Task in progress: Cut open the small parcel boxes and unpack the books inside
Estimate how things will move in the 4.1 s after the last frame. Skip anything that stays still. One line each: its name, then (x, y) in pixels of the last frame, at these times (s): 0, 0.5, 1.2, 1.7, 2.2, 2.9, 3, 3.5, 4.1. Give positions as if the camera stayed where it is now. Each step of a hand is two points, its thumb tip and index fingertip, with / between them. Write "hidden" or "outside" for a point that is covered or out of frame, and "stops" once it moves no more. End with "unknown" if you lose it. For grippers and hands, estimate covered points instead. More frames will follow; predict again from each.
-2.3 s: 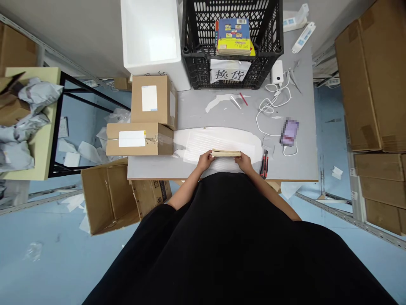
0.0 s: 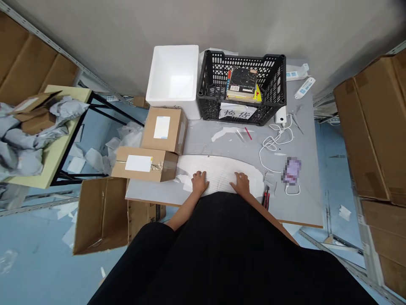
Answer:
white wrapping sheet: (219, 177) (212, 197) (218, 225) (207, 238) hidden hidden hidden hidden hidden
long taped cardboard parcel: (145, 164) (145, 164) (145, 164) (145, 164) (145, 164) (146, 165) (146, 163) (151, 164) (182, 173)
left hand: (208, 182)/(206, 173) (210, 202)/(210, 195) (219, 234)/(221, 233) (204, 227)/(203, 219) (137, 208)/(136, 200) (111, 172)/(110, 167) (110, 170)/(109, 164) (116, 166)/(122, 163) (149, 175)/(154, 169)
right hand: (232, 182)/(234, 173) (218, 203)/(217, 191) (226, 229)/(222, 227) (210, 222)/(210, 216) (170, 198)/(172, 190) (158, 168)/(164, 155) (157, 169)/(165, 156) (156, 166)/(169, 157) (194, 180)/(202, 169)

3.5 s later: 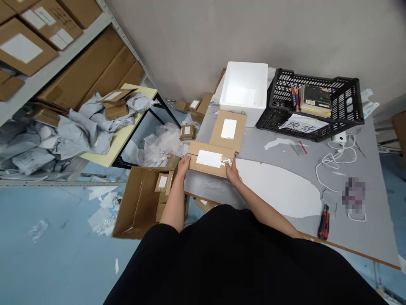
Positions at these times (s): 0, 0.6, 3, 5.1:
long taped cardboard parcel: (211, 159) (244, 172) (292, 195) (295, 194)
left hand: (190, 155)/(191, 153) (225, 168)/(224, 163) (278, 185)/(274, 191) (284, 183)/(277, 192)
right hand: (227, 161)/(234, 155) (268, 180)/(271, 171) (329, 203)/(326, 210) (336, 199)/(325, 203)

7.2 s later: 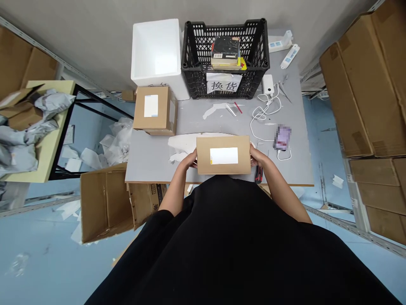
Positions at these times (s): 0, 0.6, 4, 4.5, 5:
long taped cardboard parcel: (223, 155) (223, 154) (226, 148) (220, 147) (222, 151)
left hand: (201, 148)/(203, 157) (203, 154)/(203, 158) (207, 150)/(206, 155) (206, 150)/(196, 147) (206, 152)/(199, 149)
right hand: (245, 143)/(240, 153) (249, 147)/(240, 158) (244, 141)/(241, 142) (246, 144)/(235, 145) (246, 145)/(238, 146)

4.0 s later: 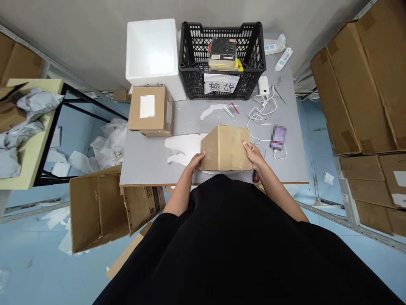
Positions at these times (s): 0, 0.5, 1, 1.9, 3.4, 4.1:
left hand: (206, 151)/(205, 156) (205, 150)/(195, 148) (205, 152)/(198, 150) (208, 159)/(207, 158) (202, 158)/(205, 158) (208, 164)/(210, 165)
right hand: (244, 141)/(239, 141) (244, 144)/(234, 145) (244, 145)/(236, 146) (236, 144)/(247, 137) (241, 131)/(236, 125) (231, 132)/(230, 127)

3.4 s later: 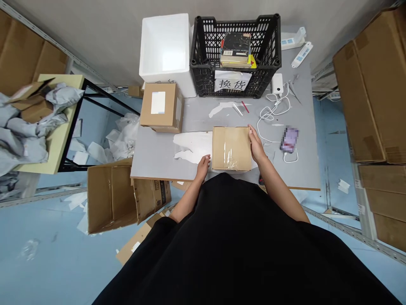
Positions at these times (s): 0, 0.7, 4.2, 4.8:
left hand: (208, 156)/(212, 157) (214, 163)/(216, 164) (210, 144)/(211, 152) (209, 142)/(209, 152)
right hand: (250, 132)/(245, 125) (240, 132)/(239, 127) (250, 138)/(251, 144) (256, 147)/(255, 147)

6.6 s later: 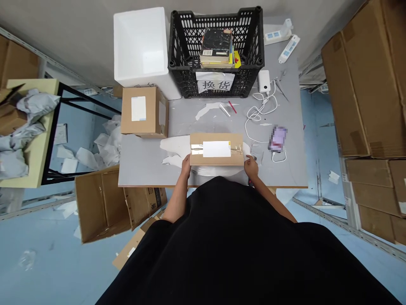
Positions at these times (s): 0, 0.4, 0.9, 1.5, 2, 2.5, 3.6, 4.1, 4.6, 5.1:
red and black utility knife: hidden hidden hidden (254, 164) (253, 165) (248, 148) (207, 146) (207, 147) (209, 147) (231, 146)
left hand: (192, 155)/(195, 154) (188, 152)/(193, 150) (197, 155)/(191, 145) (201, 157)/(190, 145) (202, 157)/(191, 145) (198, 157)/(190, 144) (194, 156)/(191, 141) stops
right hand: (247, 162)/(246, 156) (249, 165)/(248, 160) (242, 157)/(241, 151) (253, 169)/(254, 166) (250, 174)/(255, 171) (243, 158)/(250, 152) (208, 151)/(194, 149) (209, 151)/(196, 148) (212, 152)/(200, 148) (232, 152)/(220, 148)

